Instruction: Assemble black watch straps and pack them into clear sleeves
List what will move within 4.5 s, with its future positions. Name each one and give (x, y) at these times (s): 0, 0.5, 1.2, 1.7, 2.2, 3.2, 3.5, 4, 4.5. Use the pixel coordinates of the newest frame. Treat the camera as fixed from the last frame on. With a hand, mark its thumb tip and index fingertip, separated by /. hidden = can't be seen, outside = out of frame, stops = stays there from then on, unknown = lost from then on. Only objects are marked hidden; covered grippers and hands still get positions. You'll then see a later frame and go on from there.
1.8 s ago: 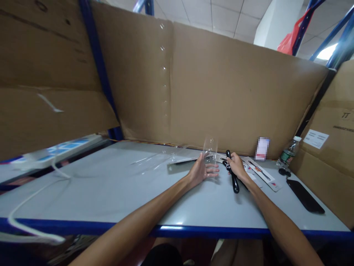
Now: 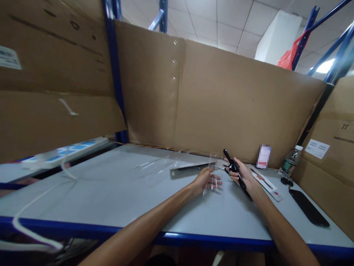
clear plastic blister sleeve: (211, 176) (216, 179) (217, 181) (217, 181) (216, 182) (219, 181) (216, 178) (214, 176) (214, 175)
black strap-shaped tool: (234, 167) (226, 174) (223, 177) (221, 179) (220, 178) (220, 177) (217, 173) (214, 172) (214, 170)
printed backing card: (267, 185) (267, 185) (267, 185) (267, 185) (267, 185) (267, 185) (267, 185) (267, 185) (262, 178)
left hand: (216, 168)/(215, 169) (221, 175)/(221, 174) (222, 171)/(223, 174) (223, 174)/(221, 174) (221, 174)/(224, 175) (222, 173)/(223, 172) (219, 168)/(219, 170) (215, 168)/(216, 168) (214, 167)/(217, 168)
right hand: (233, 158)/(224, 160) (219, 170)/(219, 167) (220, 176)/(217, 169) (219, 177)/(215, 171) (220, 173)/(218, 169) (231, 165)/(229, 165) (246, 160)/(246, 161) (243, 172)/(246, 173) (251, 175)/(254, 174)

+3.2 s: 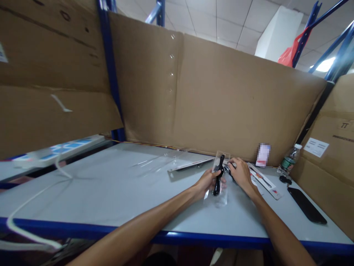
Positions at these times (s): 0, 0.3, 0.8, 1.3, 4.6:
clear plastic blister sleeve: (218, 180) (216, 176) (213, 174) (213, 173) hidden
black strap-shaped tool: (219, 175) (216, 172) (213, 170) (214, 169) hidden
printed backing card: (266, 182) (266, 182) (266, 182) (262, 177) (243, 171)
left hand: (222, 171)/(222, 171) (219, 167)/(218, 169) (214, 166)/(215, 166) (213, 165)/(216, 166) unknown
right hand: (230, 163)/(228, 163) (246, 159)/(245, 159) (242, 170)/(245, 171) (250, 173)/(253, 172) (237, 157)/(234, 159)

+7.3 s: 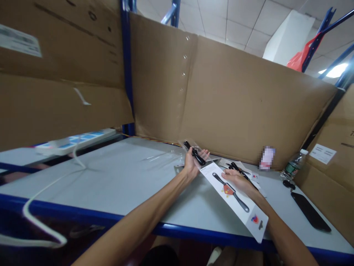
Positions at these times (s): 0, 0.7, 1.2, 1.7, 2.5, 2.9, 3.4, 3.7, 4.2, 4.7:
clear plastic blister sleeve: (195, 154) (195, 153) (192, 152) (191, 151) (194, 151) (200, 152) (182, 144) (197, 149) (186, 140) (188, 143)
black strap-shaped tool: (195, 154) (196, 153) (192, 152) (192, 151) (194, 151) (201, 152) (183, 145) (194, 148) (184, 139) (186, 142)
printed backing card: (232, 197) (233, 196) (222, 197) (231, 198) (233, 200) (226, 202) (221, 186) (219, 178) (209, 169) (205, 171)
left hand: (192, 148)/(201, 147) (192, 148)/(201, 146) (192, 148)/(201, 146) (190, 147)/(199, 145) (191, 145)/(199, 145) (199, 149)/(210, 150) (183, 143)/(195, 142) (200, 150)/(210, 151) (183, 143)/(199, 141) (180, 146)/(199, 143)
right hand: (221, 174)/(222, 179) (218, 174)/(220, 179) (215, 173)/(215, 180) (219, 174)/(221, 179) (219, 174)/(221, 179) (215, 173)/(215, 178) unknown

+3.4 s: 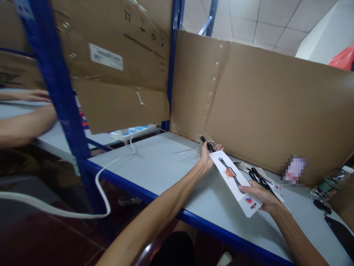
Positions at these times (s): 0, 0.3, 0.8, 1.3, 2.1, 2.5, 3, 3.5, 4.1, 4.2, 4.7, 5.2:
clear plastic blister sleeve: (206, 143) (220, 149) (210, 140) (211, 143) (207, 141) (210, 141) (216, 141) (218, 157) (223, 161) (226, 160) (234, 166) (258, 168)
black strap-shaped tool: (207, 144) (217, 149) (208, 139) (210, 142) (204, 141) (208, 141) (214, 141) hidden hidden hidden hidden hidden
printed backing card: (242, 187) (237, 180) (216, 176) (229, 171) (236, 175) (232, 176) (233, 170) (240, 164) (242, 162) (244, 162) (250, 166) (274, 170)
left hand: (207, 143)/(217, 143) (222, 151)/(231, 153) (207, 142)/(221, 142) (204, 144)/(221, 145) (199, 140)/(210, 141) (205, 141)/(214, 142) (212, 146)/(225, 146) (215, 150)/(226, 150) (217, 152)/(229, 153) (219, 153)/(231, 155) (228, 155)/(241, 162) (234, 160)/(232, 162)

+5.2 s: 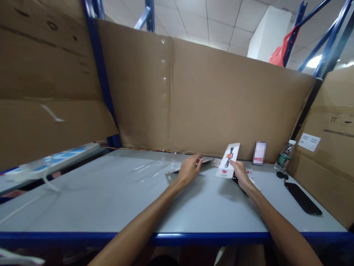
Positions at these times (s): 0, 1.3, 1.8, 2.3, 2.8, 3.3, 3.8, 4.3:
clear plastic blister sleeve: (228, 160) (206, 173) hidden hidden hidden hidden hidden hidden
printed backing card: (228, 160) (205, 179) stops
clear plastic blister sleeve: (164, 168) (197, 147) (223, 162) (215, 173) (205, 160) (205, 160) (205, 161) (207, 165)
black strap-shaped tool: (238, 174) (238, 174) (237, 172) (236, 171) (235, 170) (239, 174) (240, 172) (235, 164)
left hand: (204, 159)/(203, 161) (194, 155)/(195, 156) (220, 169)/(221, 162) (220, 168)/(224, 165) (203, 154)/(208, 153) (201, 153)/(209, 154) (207, 161)/(209, 158) (210, 161)/(212, 160)
right hand: (228, 160)/(227, 165) (234, 158)/(233, 164) (227, 159)/(227, 164) (227, 157)/(225, 165) (234, 172)/(238, 173) (233, 173)/(238, 172) (233, 170)/(238, 172) (232, 156)/(232, 163)

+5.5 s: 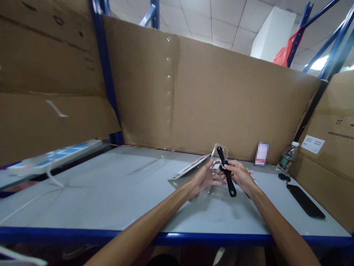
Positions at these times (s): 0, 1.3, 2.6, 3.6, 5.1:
clear plastic blister sleeve: (216, 171) (215, 179) (214, 181) (214, 181) (216, 173)
black strap-shaped tool: (226, 171) (216, 172) (215, 175) (217, 176) (221, 175)
left hand: (215, 159)/(223, 164) (217, 161)/(228, 166) (218, 162)/(228, 174) (220, 164)/(227, 173) (219, 160)/(224, 163)
right hand: (223, 166)/(221, 165) (223, 171)/(215, 169) (223, 171)/(217, 174) (225, 173)/(217, 169) (219, 170)/(222, 174)

